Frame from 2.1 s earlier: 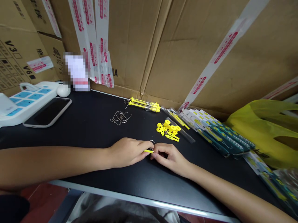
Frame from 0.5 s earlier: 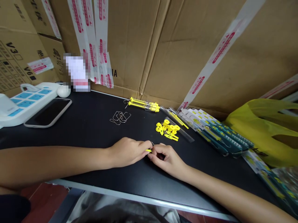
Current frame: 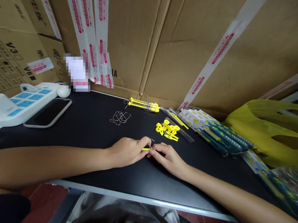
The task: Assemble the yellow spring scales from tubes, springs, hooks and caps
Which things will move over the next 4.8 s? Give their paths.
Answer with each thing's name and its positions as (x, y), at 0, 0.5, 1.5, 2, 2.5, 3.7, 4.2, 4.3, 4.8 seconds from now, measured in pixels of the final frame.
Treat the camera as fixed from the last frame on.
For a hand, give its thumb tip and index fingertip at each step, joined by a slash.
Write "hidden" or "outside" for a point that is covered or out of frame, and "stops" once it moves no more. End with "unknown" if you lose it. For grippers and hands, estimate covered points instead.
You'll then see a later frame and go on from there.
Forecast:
metal hook: (151, 144) (154, 143) (153, 146) (153, 146) (153, 147) (154, 149) (155, 148) stops
left hand: (147, 151)/(149, 145) (146, 152)/(148, 148) (146, 153)/(146, 153) (146, 152)/(146, 152) (146, 152)/(145, 152) (149, 157)/(143, 157) (148, 157)/(144, 155) (148, 155)/(144, 154) (147, 152)/(145, 151)
right hand: (149, 152)/(149, 159) (148, 153)/(152, 161) (148, 157)/(152, 164) (148, 156)/(154, 164) (147, 157)/(156, 164) (150, 152)/(156, 160) (151, 151)/(157, 159) (150, 151)/(156, 158) (148, 156)/(153, 164)

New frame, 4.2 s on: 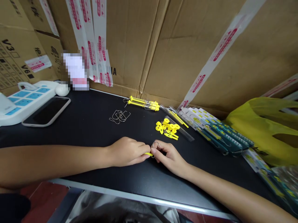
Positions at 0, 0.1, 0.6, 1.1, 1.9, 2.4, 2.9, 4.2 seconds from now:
yellow rod with metal spring: (146, 153) (145, 152) (147, 150) (148, 150) (148, 151) (148, 150) (149, 150) (150, 158)
metal hook: (154, 147) (153, 144) (153, 145) (152, 147) (152, 147) (151, 147) (152, 147) (140, 126)
right hand: (150, 150)/(156, 157) (150, 150)/(155, 157) (148, 155)/(153, 163) (148, 157)/(155, 164) (148, 157)/(157, 165) (148, 158)/(158, 165) (149, 156)/(159, 165) (139, 134)/(146, 139)

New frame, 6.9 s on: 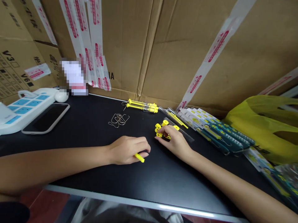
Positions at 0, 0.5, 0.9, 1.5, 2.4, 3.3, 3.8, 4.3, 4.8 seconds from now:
yellow rod with metal spring: (137, 155) (134, 162) (140, 160) (188, 121) (179, 125) hidden hidden (178, 120) (178, 120)
yellow spring scale: (142, 103) (142, 103) (142, 103) (142, 103) (142, 103) (141, 104) (137, 102) (128, 152) (132, 149)
left hand: (147, 155)/(147, 153) (150, 163)/(143, 156) (148, 180)/(146, 169) (145, 159)/(160, 161) (147, 160)/(151, 159) (147, 159)/(149, 158) (146, 161)/(155, 157) (147, 155)/(165, 158) (142, 153)/(150, 146)
right hand: (157, 137)/(159, 135) (156, 136)/(157, 131) (154, 152)/(152, 163) (183, 110)/(182, 114) (171, 114)/(173, 117) (146, 113)/(148, 110) (144, 110)/(146, 107) (146, 161)/(147, 159) (151, 159)/(160, 163)

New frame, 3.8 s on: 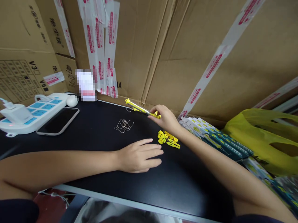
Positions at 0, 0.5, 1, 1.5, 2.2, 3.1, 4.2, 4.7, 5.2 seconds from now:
yellow spring scale: (144, 110) (138, 154) (141, 152) (141, 154) (141, 152) (138, 152) stops
left hand: (151, 165)/(159, 162) (152, 160)/(169, 163) (147, 158)/(154, 152) (150, 172)/(154, 155) (147, 165)/(156, 153) (152, 164)/(148, 154) stops
right hand: (149, 117)/(151, 114) (152, 166)/(152, 164) (156, 163)/(164, 168) (155, 172)/(161, 170) (158, 166)/(162, 168) (159, 163)/(160, 164) (158, 161)/(160, 163) (157, 166)/(160, 161) (157, 168)/(160, 167)

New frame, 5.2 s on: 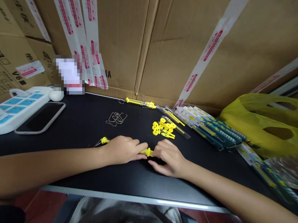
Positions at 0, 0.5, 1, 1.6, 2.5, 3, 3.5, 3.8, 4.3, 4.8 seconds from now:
right hand: (151, 161)/(153, 160) (150, 154)/(153, 156) (152, 154)/(153, 153) (151, 157)/(152, 157) (152, 158)/(150, 156) (151, 157)/(149, 153) (151, 158)/(151, 155) (150, 155)/(154, 157) (151, 157)/(154, 159) (152, 157)/(152, 157)

